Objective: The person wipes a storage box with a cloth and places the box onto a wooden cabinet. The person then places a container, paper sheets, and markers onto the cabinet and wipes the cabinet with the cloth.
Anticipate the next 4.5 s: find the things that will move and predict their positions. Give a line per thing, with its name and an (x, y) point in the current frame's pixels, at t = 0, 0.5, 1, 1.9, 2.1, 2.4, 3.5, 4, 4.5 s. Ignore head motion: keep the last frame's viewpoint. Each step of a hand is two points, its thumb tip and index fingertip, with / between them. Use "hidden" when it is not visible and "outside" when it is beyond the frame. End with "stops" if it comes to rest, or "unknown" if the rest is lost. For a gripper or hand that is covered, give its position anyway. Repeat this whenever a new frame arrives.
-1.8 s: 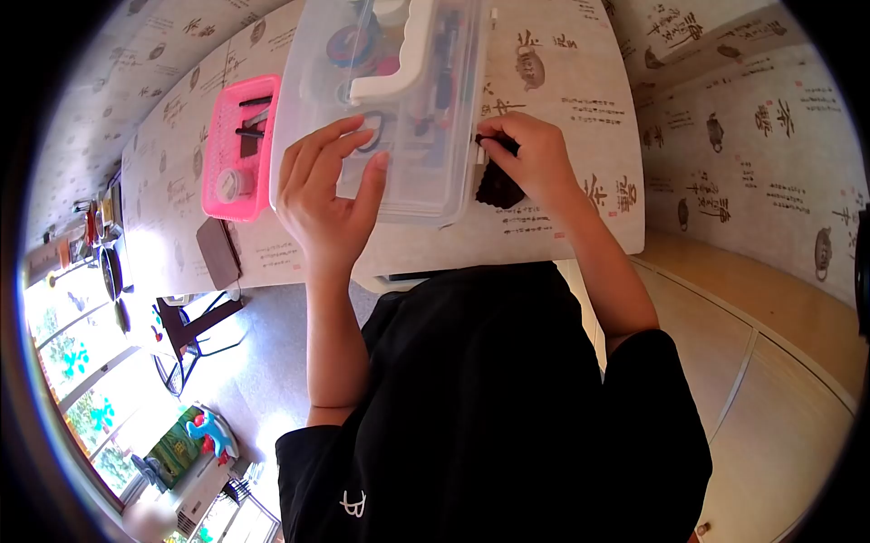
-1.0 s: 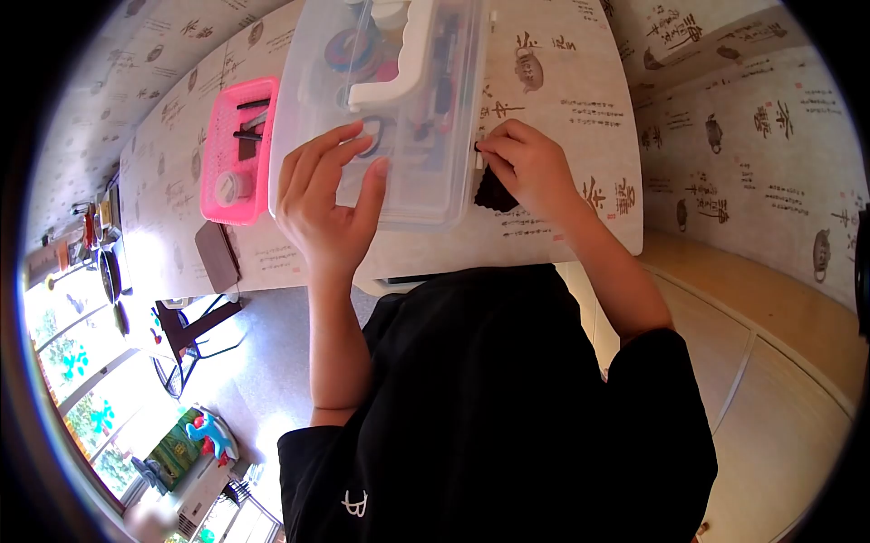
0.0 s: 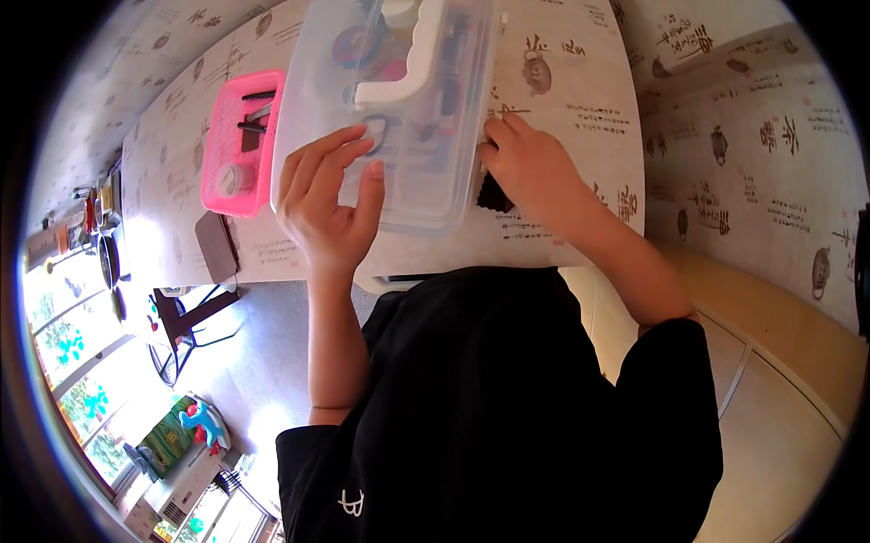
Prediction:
right hand: (505, 165)/(496, 153) (511, 159)/(502, 147) (490, 152)/(491, 149) (486, 153)/(486, 148) (487, 155)/(486, 150) (492, 139)/(498, 134) (495, 143)/(497, 142) (492, 146)/(495, 147) (497, 137)/(500, 138)

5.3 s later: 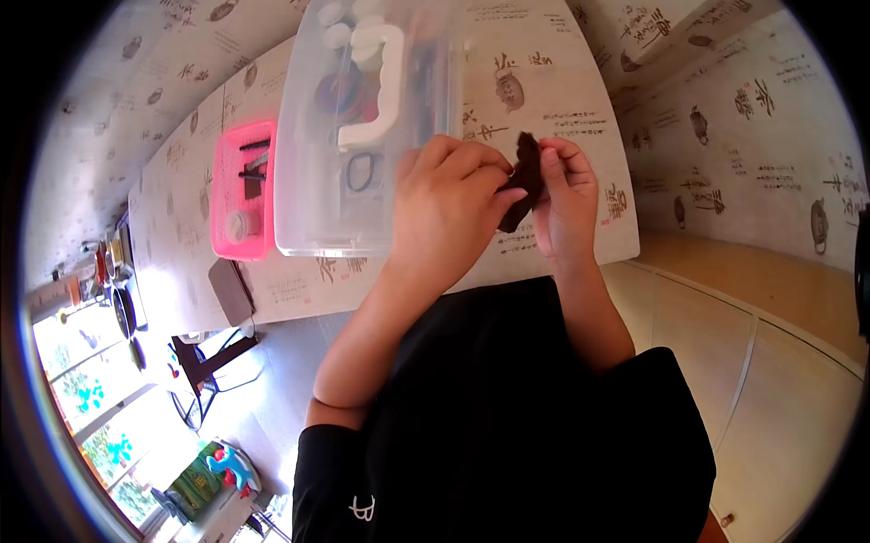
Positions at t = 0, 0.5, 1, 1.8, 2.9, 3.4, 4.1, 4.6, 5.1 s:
translucent storage box with white handle: (374, 122) (374, 122) (374, 108) stops
dark brown cloth: (523, 181) (532, 140) (490, 124) (489, 101) (489, 100) (487, 102) (482, 109) (482, 114) (489, 110)
left hand: (512, 200)/(504, 183) (469, 136)/(463, 121) (435, 129)/(435, 113) (441, 145)/(437, 121) (442, 156)/(443, 134) (443, 155)/(441, 136) (442, 155)/(443, 133) (441, 155)/(442, 133) (447, 175)/(429, 102)
right hand: (542, 158)/(538, 144) (555, 110)/(555, 107) (470, 58)/(476, 58) (471, 55)/(475, 60) (466, 56)/(472, 57) (465, 55)/(475, 55) (464, 57)/(471, 58) (465, 55)/(472, 54) (513, 69)/(515, 67)

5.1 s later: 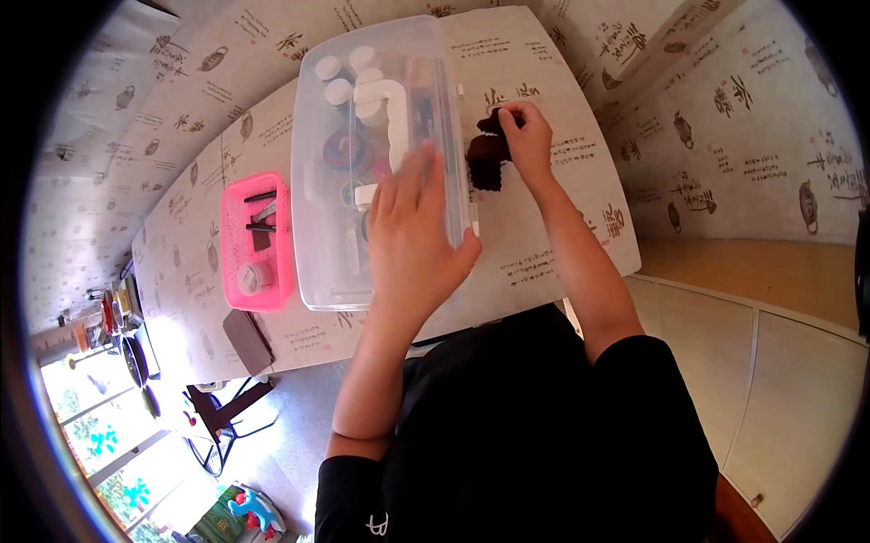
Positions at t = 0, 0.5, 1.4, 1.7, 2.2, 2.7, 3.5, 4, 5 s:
translucent storage box with white handle: (381, 157) (378, 188) (359, 204) stops
dark brown cloth: (488, 152) (502, 187) (461, 284) (461, 279) (463, 267) (459, 269) (459, 270) (449, 274) (448, 276)
left hand: (463, 228)/(442, 162) (357, 331)/(377, 276) (445, 281)/(445, 283) (433, 276)/(435, 271) (447, 259)/(437, 256) (440, 252)/(428, 260) (434, 255)/(427, 263) (428, 258)/(419, 261) (426, 264)/(416, 271)
right hand: (506, 110)/(508, 107) (519, 174)/(506, 159) (484, 282)/(473, 272) (482, 253)/(474, 250) (471, 240)/(468, 232) (473, 244)/(470, 236) (481, 248)/(465, 239) (470, 253)/(456, 240) (469, 256)/(452, 244)

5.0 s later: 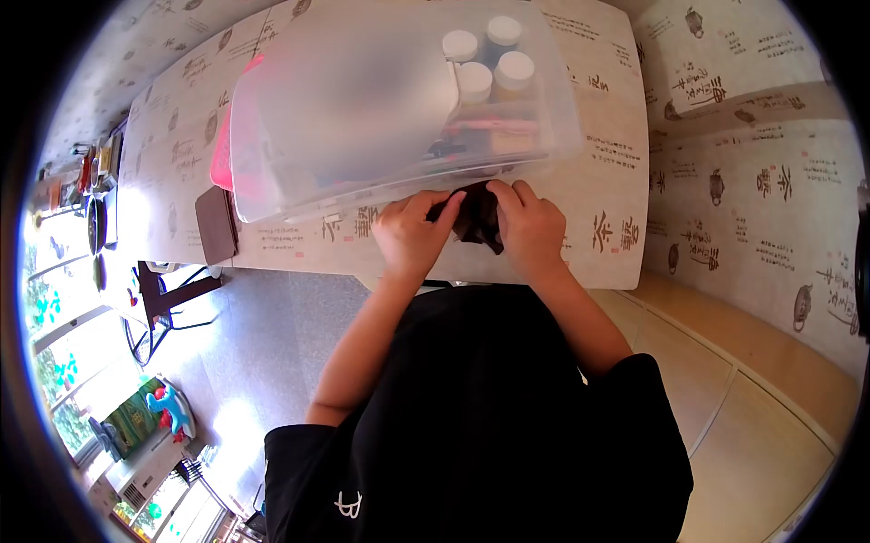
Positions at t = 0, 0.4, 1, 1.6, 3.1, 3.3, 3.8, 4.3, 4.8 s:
dark brown cloth: (477, 216) (472, 220) (340, 253) (314, 244) stops
left hand: (459, 194)/(446, 198) (454, 201)/(439, 205) (311, 254)/(316, 255) (308, 225)/(298, 231) (316, 219)/(332, 214) stops
right hand: (504, 204)/(495, 185) (501, 206)/(493, 194) (370, 246)/(373, 233) (330, 222)/(329, 216) (317, 218)/(337, 224) (317, 221)/(337, 228) (328, 213)/(342, 230) (325, 219)/(328, 225) (331, 221)/(334, 225)

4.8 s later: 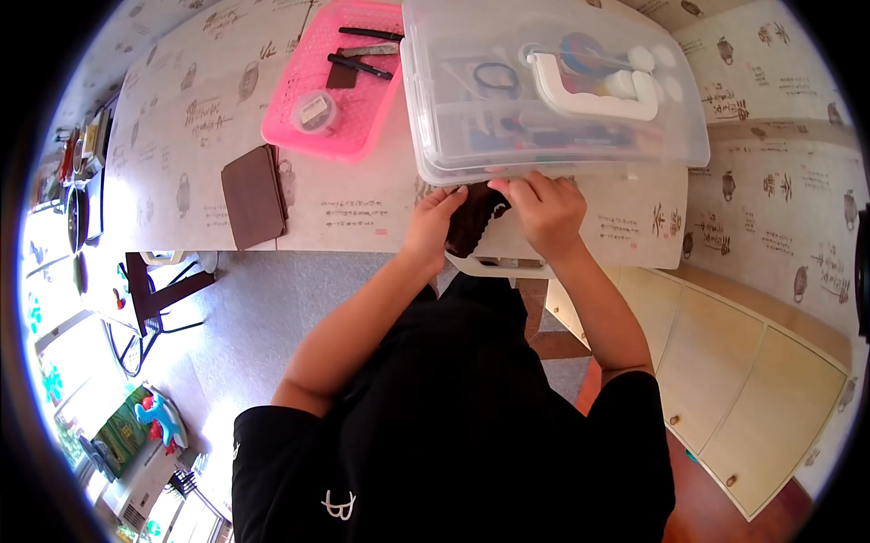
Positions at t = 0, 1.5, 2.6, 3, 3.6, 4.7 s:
dark brown cloth: (472, 217) (478, 212) (474, 217) (476, 213) (467, 219) (490, 216)
left hand: (463, 188)/(471, 186) (483, 183)/(487, 183) (473, 186)/(483, 187) (468, 187)/(480, 189) (464, 201)/(475, 212) (476, 186)/(486, 184)
right hand: (505, 188)/(517, 192) (502, 196)/(507, 184) (495, 198)/(495, 183) (500, 196)/(504, 179) (483, 220)/(483, 204) (525, 200)/(511, 185)

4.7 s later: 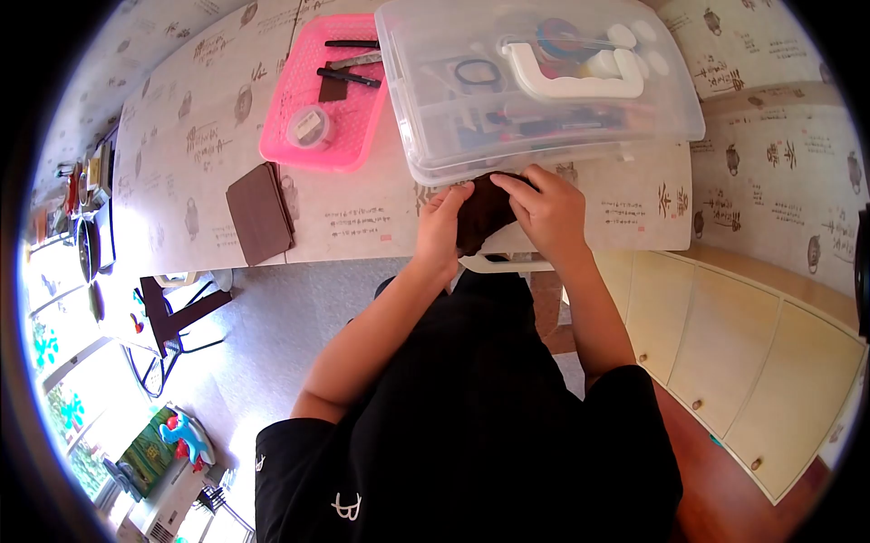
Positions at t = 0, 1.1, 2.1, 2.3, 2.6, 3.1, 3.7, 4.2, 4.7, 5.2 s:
translucent storage box with white handle: (537, 84) (537, 84) (537, 84) (537, 84) (537, 84) (537, 84) (537, 84) (538, 83) (550, 86) (556, 84)
dark brown cloth: (485, 212) (490, 211) (491, 214) (482, 213) (475, 215) (481, 213) (475, 227) (545, 196) (538, 178) (534, 180)
left hand: (468, 183)/(479, 180) (481, 174)/(486, 175) (478, 177)/(486, 180) (468, 185)/(477, 180) (462, 184)/(475, 183) (471, 188)/(478, 182) (458, 207)/(459, 206) (474, 99)/(476, 68) (516, 159)/(528, 70) (513, 167)/(541, 79)
right hand: (518, 192)/(502, 178) (516, 203)/(493, 177) (513, 195)/(498, 175) (508, 199)/(495, 176) (499, 199)/(488, 175) (504, 193)/(493, 171) (492, 237)/(488, 221) (485, 230)/(496, 198) (485, 202)/(511, 171) (502, 190)/(520, 158)

